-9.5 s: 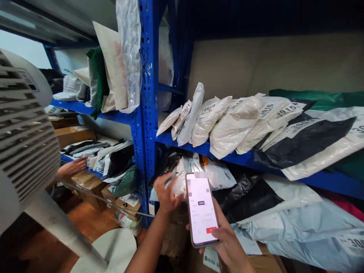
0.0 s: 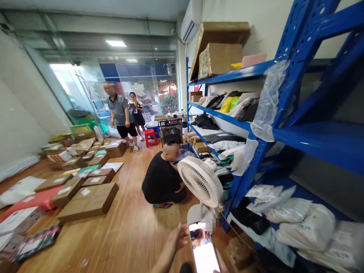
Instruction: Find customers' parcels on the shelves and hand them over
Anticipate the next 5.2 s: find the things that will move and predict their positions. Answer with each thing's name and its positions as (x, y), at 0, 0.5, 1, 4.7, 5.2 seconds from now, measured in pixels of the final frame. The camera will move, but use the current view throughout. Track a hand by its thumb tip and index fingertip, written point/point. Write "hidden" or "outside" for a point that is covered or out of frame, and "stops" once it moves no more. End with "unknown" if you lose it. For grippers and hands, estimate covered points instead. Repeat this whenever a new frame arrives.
smartphone: hidden (142, 223) (129, 197) hidden (139, 159)
left hand: (183, 220)/(190, 227) (135, 200)/(144, 201) (125, 179)/(134, 180) unknown

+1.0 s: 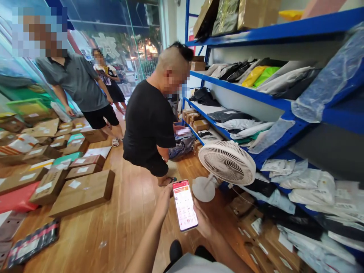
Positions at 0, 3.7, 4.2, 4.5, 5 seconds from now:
smartphone: (184, 205) hidden (175, 155) (190, 157) (221, 128)

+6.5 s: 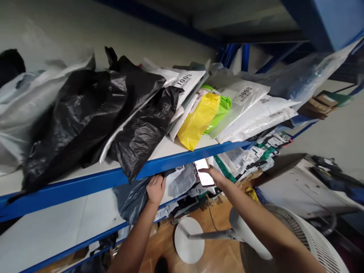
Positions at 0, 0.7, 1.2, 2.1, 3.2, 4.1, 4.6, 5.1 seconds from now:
smartphone: (204, 171) (229, 185) outside hidden hidden hidden hidden hidden
light gray mailer parcel: (182, 181) (199, 186) (222, 232) hidden hidden hidden hidden hidden
left hand: (165, 180)/(164, 182) (185, 203)/(184, 198) (219, 260)/(207, 242) unknown
right hand: (200, 171)/(199, 167) (230, 187)/(220, 180) outside unknown

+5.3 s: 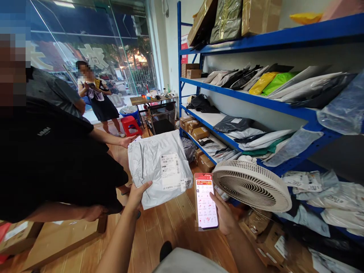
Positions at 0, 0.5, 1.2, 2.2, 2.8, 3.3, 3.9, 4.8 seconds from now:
smartphone: (206, 202) (204, 203) (202, 205) (170, 211) (149, 200) (150, 198) (163, 197) (157, 197)
light gray mailer parcel: (160, 168) (158, 168) (156, 169) (145, 176) (137, 180) (138, 178) (142, 186) (139, 188)
left hand: (151, 181)/(146, 172) (149, 180)/(144, 172) (147, 181)/(141, 172) (138, 188)/(134, 182) (133, 192)/(129, 186) (134, 190)/(130, 185) (140, 197)/(134, 189) (139, 198)/(130, 189)
right hand: (209, 193)/(207, 187) (207, 193)/(205, 188) (205, 195)/(202, 190) (176, 195)/(167, 197) (154, 187)/(149, 185) (153, 187)/(151, 182) (164, 178)/(159, 183) (163, 196)/(162, 187)

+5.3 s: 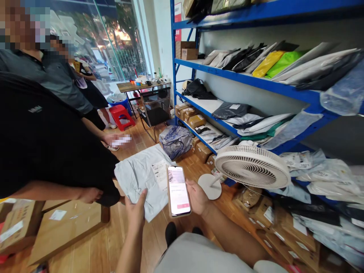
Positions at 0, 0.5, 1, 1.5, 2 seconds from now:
light gray mailer parcel: (144, 180) (139, 182) (135, 181) (135, 181) (129, 176)
left hand: (144, 190)/(134, 185) (138, 192)/(126, 188) (134, 192)/(121, 188) (134, 191)/(122, 187) (128, 189)/(113, 186)
right hand: (185, 183)/(178, 178) (184, 179)/(177, 181) (182, 180)/(177, 179) (181, 178)/(177, 181) (181, 191)/(176, 179)

